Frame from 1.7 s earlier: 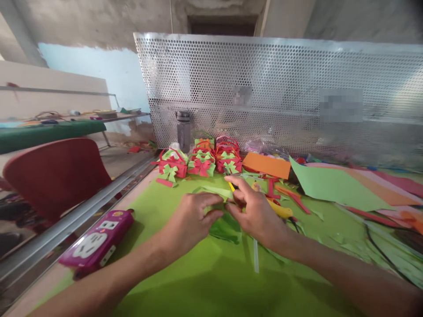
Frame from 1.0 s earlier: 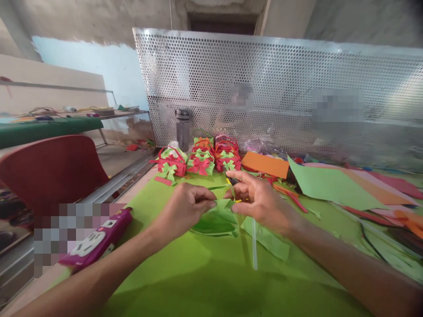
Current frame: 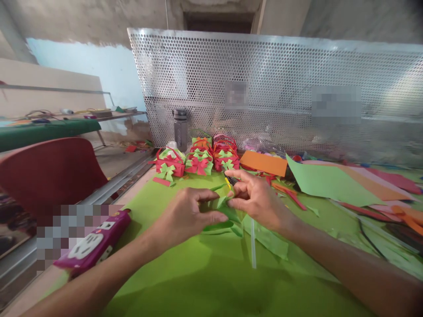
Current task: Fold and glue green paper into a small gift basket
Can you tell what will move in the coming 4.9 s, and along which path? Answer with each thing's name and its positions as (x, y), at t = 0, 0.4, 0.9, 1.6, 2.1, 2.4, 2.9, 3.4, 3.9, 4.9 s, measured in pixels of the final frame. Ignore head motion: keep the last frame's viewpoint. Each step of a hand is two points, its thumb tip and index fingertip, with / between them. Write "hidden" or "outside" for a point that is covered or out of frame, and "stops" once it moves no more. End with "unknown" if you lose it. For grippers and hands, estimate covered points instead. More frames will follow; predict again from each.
green paper basket: (221, 218) (216, 220) (211, 210) (213, 203) (211, 203) (213, 208) stops
yellow hot glue gun: (258, 200) (258, 200) (258, 200) (258, 193) (262, 227) (245, 244) stops
left hand: (224, 213)/(221, 205) (220, 204)/(219, 209) (212, 197)/(210, 198) (205, 196)/(212, 200) (197, 198)/(206, 202) (201, 201)/(211, 206) (202, 202)/(212, 208) (208, 200)/(212, 209) stops
right hand: (229, 202)/(223, 174) (227, 203)/(224, 170) (252, 181)/(249, 171) (272, 200)/(265, 190) (268, 243)/(257, 222) (260, 259)/(246, 238) (272, 257)/(250, 240) (272, 253)/(255, 244) (270, 249)/(262, 251) (273, 251)/(263, 256)

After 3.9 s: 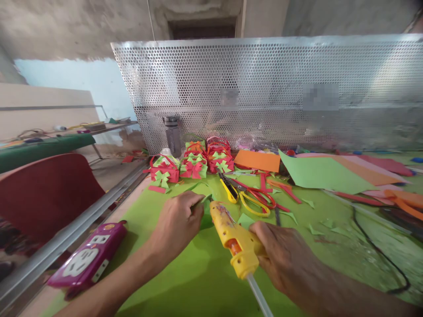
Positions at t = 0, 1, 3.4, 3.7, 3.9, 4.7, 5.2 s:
green paper basket: (206, 213) (206, 214) (208, 217) (210, 224) (212, 225) (216, 231) (213, 229)
yellow hot glue gun: (237, 240) (236, 242) (263, 184) (256, 191) (252, 194) stops
left hand: (200, 203)/(205, 213) (202, 204)/(204, 216) (204, 199)/(195, 216) (208, 201)/(204, 216) (211, 203)/(205, 219) (214, 208)/(211, 218) (215, 206)/(214, 215)
right hand: (264, 247)/(255, 250) (267, 248)/(257, 254) (270, 190)/(268, 178) (259, 190)/(258, 183) (231, 196)/(233, 200) (215, 204)/(219, 207) (215, 207)/(223, 210)

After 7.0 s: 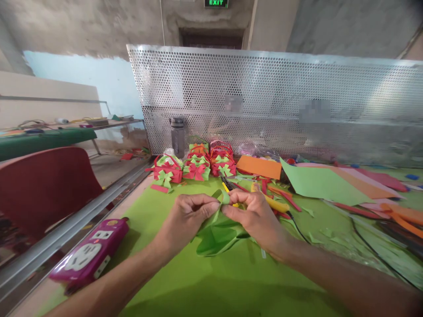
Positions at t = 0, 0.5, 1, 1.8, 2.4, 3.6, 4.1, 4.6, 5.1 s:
green paper basket: (218, 231) (219, 230) (221, 227) (217, 231) (215, 225) (216, 230) (214, 203) (216, 203) (220, 215)
left hand: (221, 206)/(220, 215) (220, 205)/(221, 203) (220, 208)/(220, 216) (213, 204)/(211, 217) (213, 208)/(215, 217) (213, 216)/(210, 226) (207, 199)/(206, 189) (207, 197)/(207, 200) (213, 202)/(217, 202)
right hand: (224, 209)/(232, 214) (225, 206)/(231, 212) (225, 208)/(233, 214) (218, 216)/(223, 220) (221, 206)/(223, 211) (220, 215)/(220, 222) (235, 191)/(236, 200) (239, 193)/(238, 201) (233, 203)/(233, 212)

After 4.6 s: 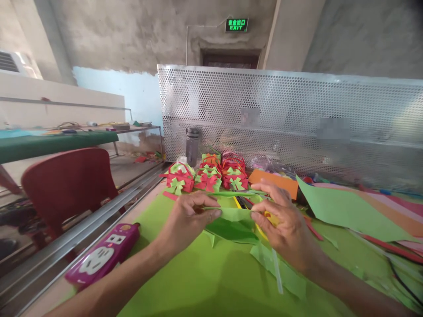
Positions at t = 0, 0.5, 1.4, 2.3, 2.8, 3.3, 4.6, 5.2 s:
green paper basket: (231, 220) (236, 234) (233, 242) (232, 245) (232, 246) (232, 245) (229, 208) (237, 224)
left hand: (222, 213)/(222, 216) (229, 220)/(233, 220) (226, 229)/(226, 241) (228, 238)/(226, 249) (232, 236)/(226, 244) (230, 236)/(224, 246) (203, 185)/(212, 197) (230, 217)/(228, 220)
right hand: (256, 212)/(254, 221) (249, 223)/(249, 233) (242, 231)/(241, 244) (254, 245)/(237, 250) (239, 234)/(237, 245) (249, 234)/(239, 249) (254, 204)/(252, 208) (242, 214)/(243, 219)

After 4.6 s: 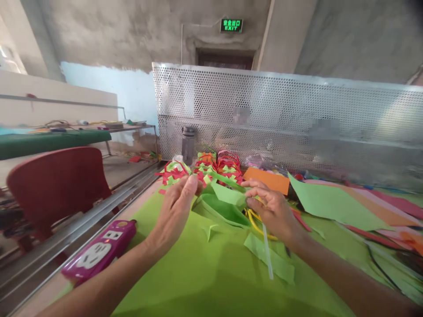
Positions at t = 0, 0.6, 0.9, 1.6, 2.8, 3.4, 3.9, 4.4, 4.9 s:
green paper basket: (223, 203) (230, 217) (232, 223) (235, 232) (234, 234) (234, 236) (236, 236) (235, 233) (232, 230)
left hand: (198, 180)/(207, 192) (223, 209)/(222, 212) (229, 214)/(225, 218) (232, 217)/(228, 222) (235, 219)/(229, 221) (234, 222)/(230, 224) (234, 221)/(230, 220) (236, 221)/(229, 219) (233, 220)/(227, 219)
right hand: (247, 198)/(245, 202) (236, 207)/(236, 212) (234, 211)/(237, 216) (234, 208)/(235, 221) (233, 211)/(233, 220) (238, 215)/(238, 228) (233, 216)/(234, 222) (236, 216)/(235, 225) (237, 215)/(235, 223)

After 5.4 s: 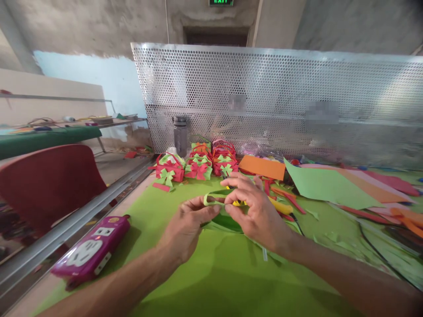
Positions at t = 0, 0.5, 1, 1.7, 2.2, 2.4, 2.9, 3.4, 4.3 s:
green paper basket: (223, 216) (218, 202) (220, 199) (221, 201) (225, 201) (224, 207) (221, 212) (222, 213) (221, 207)
left hand: (224, 207)/(220, 205) (212, 194)/(210, 190) (211, 194)/(208, 190) (214, 198)/(211, 200) (208, 192)/(209, 182) (216, 210)/(229, 203) (215, 210)/(223, 220) (216, 209)/(223, 222) (207, 203)/(220, 204)
right hand: (229, 203)/(229, 211) (229, 203)/(230, 199) (235, 195)/(231, 194) (230, 201)/(231, 208) (244, 194)/(237, 206) (240, 199)/(234, 212) (232, 206)/(231, 217) (236, 205)/(233, 220) (241, 200)/(227, 209)

